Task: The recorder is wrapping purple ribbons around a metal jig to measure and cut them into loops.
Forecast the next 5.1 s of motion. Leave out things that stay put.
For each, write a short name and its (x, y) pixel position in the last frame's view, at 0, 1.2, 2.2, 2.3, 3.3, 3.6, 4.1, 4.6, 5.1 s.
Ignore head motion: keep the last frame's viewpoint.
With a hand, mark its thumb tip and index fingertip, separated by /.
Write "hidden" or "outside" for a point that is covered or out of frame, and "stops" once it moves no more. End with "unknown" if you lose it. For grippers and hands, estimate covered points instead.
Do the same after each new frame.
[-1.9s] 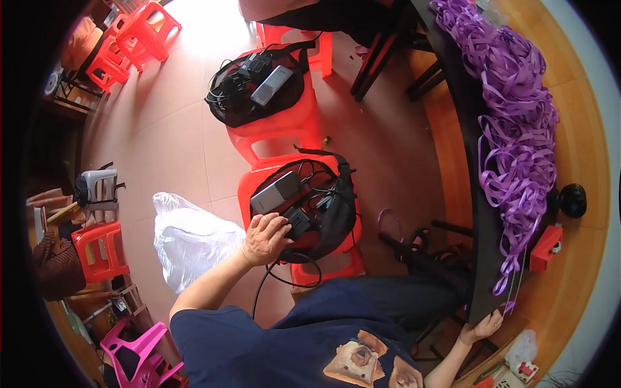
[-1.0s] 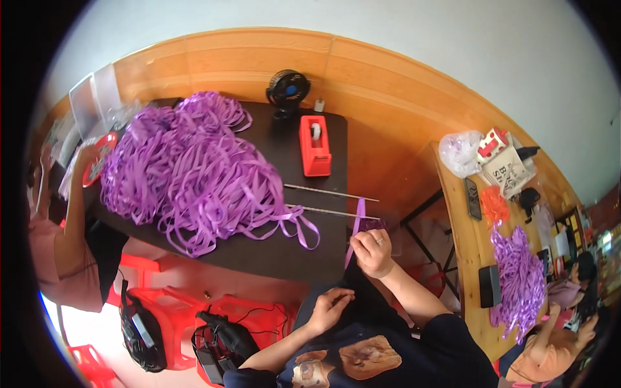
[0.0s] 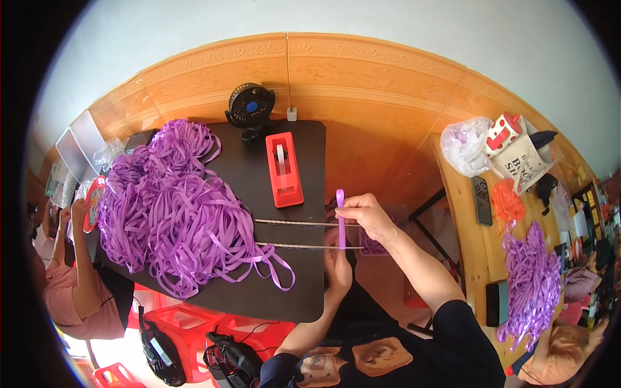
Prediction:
purple ribbon: (342, 219) (334, 235) (338, 237) (337, 238) hidden hidden (341, 237) stops
left hand: (341, 240)/(339, 230) (336, 241)/(339, 236) (309, 244)/(348, 242) (309, 244)/(347, 242) (314, 243)/(353, 240) (315, 245)/(353, 241) (312, 245)/(349, 242) stops
right hand: (338, 212)/(337, 216) (342, 254)/(340, 250) (358, 251)/(354, 254) (363, 248)/(360, 249) (288, 190)/(293, 198) (298, 195)/(302, 200) (346, 223)/(350, 229) (346, 237)/(351, 240) (341, 237)/(349, 240)

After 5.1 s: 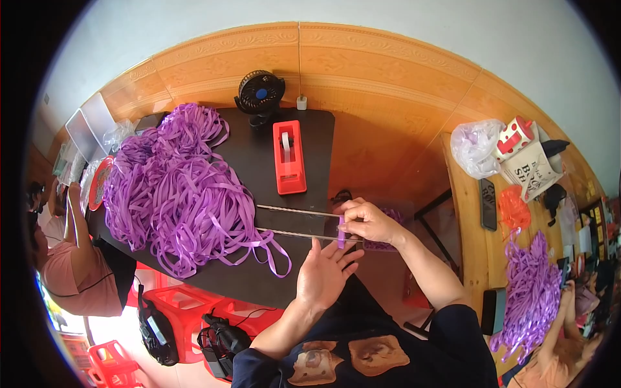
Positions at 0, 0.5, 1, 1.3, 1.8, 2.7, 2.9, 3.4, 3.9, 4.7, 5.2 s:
right hand: (342, 228)/(350, 232) (340, 229)/(352, 227) (338, 231)/(349, 229) (353, 231)/(353, 235) (338, 232)/(331, 233) (364, 205)/(334, 205) (364, 203)/(331, 203) (352, 211)/(340, 204) (346, 223)/(353, 207) (348, 225)/(351, 215) (351, 222)/(353, 209)

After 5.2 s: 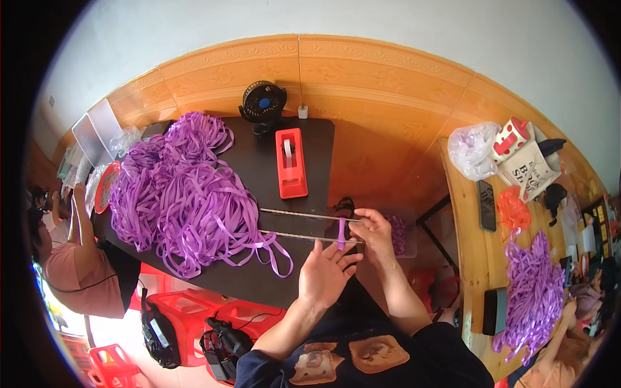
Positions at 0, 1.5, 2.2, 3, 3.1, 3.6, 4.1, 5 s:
purple ribbon: hidden (283, 273) (295, 274) (365, 305) (367, 299) (386, 287) (373, 300) (375, 296)
left hand: (316, 240)/(349, 240) (322, 300)/(326, 294) (223, 242)/(220, 227) (208, 221)/(199, 204) (252, 255)/(246, 241) (356, 305)/(360, 305) (363, 297)/(372, 296) (362, 305)/(369, 303)
right hand: (351, 226)/(353, 213) (354, 285)/(344, 267) (323, 285)/(324, 277) (378, 295)/(378, 296) (373, 297)/(374, 297) (420, 267)/(422, 270) (382, 295)/(376, 289) (390, 291)/(386, 285)

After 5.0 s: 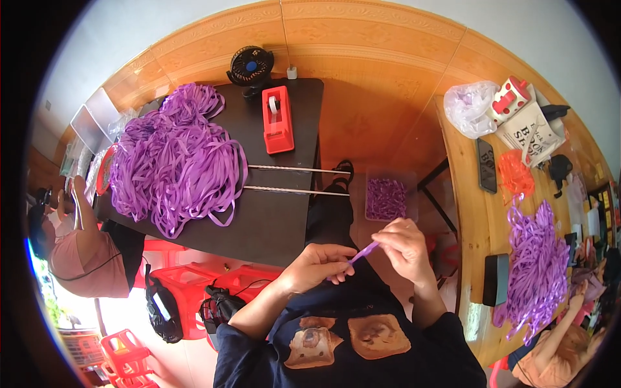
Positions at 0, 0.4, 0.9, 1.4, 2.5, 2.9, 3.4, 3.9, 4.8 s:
purple ribbon: (364, 252) (358, 259) (356, 264) (359, 254) (355, 244) (348, 256) (327, 241) (333, 246) (352, 274)
left hand: (349, 261)/(358, 260) (350, 259)/(358, 262) (354, 268)/(358, 273) (350, 260)/(350, 254) (347, 255)/(358, 256) (327, 296)/(341, 292) (319, 250)/(320, 206) (321, 234)/(324, 206) (349, 265)/(356, 265)
right hand: (380, 247)/(374, 239) (366, 266)/(362, 249) (362, 270)/(361, 264) (362, 258)/(360, 252) (363, 234)/(360, 231) (364, 227)/(362, 224) (342, 271)/(342, 270) (348, 284)/(346, 280) (362, 268)/(359, 261)

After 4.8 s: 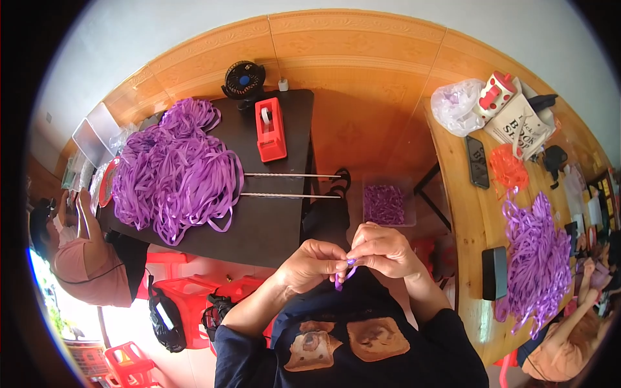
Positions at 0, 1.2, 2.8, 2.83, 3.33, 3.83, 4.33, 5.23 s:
purple ribbon: (345, 272) (352, 251) (329, 183) (329, 186) (327, 223) (321, 233) (323, 238) (327, 233)
left hand: (342, 263)/(350, 263) (349, 266)/(353, 265) (331, 202)/(332, 200) (332, 203)/(334, 201) (332, 269)/(333, 268) (316, 286)/(320, 285) (318, 263)/(319, 255) (326, 255)/(325, 252)
right hand: (355, 265)/(352, 258) (364, 236)/(362, 231) (324, 168)/(323, 164) (324, 173)/(323, 169) (325, 254)/(325, 253) (320, 286)/(321, 290) (318, 298)/(318, 300) (321, 296)/(327, 299)

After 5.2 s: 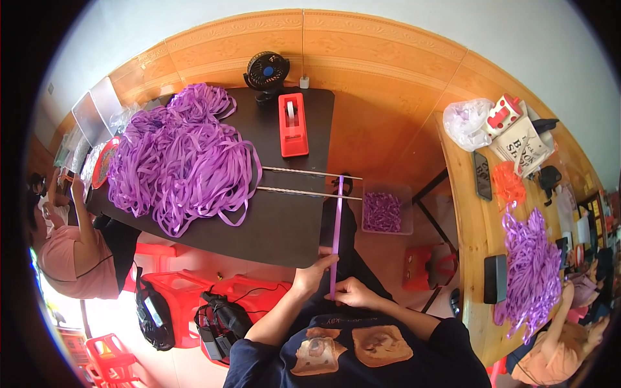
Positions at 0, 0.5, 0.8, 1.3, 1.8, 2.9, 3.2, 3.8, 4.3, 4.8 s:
purple ribbon: (337, 235) (338, 233) (339, 230) (339, 228) (340, 231) (344, 196) (341, 199) (340, 207) (341, 208) (338, 212)
left hand: (335, 257)/(334, 254) (335, 252)/(335, 253) (336, 252)/(337, 254) (336, 255)/(336, 256) (333, 259)/(337, 261) (346, 203)/(339, 189) (343, 200)/(346, 196) (343, 228)/(350, 226) (343, 232)/(349, 230) (337, 250)/(340, 249)
right hand: (327, 298)/(332, 302) (328, 293)/(341, 290) (340, 283)/(348, 280) (343, 226)/(339, 219) (338, 244)/(336, 234) (338, 180)/(338, 185) (341, 211)/(342, 219) (354, 248)/(354, 239) (341, 273)/(341, 258) (339, 277)/(335, 259)

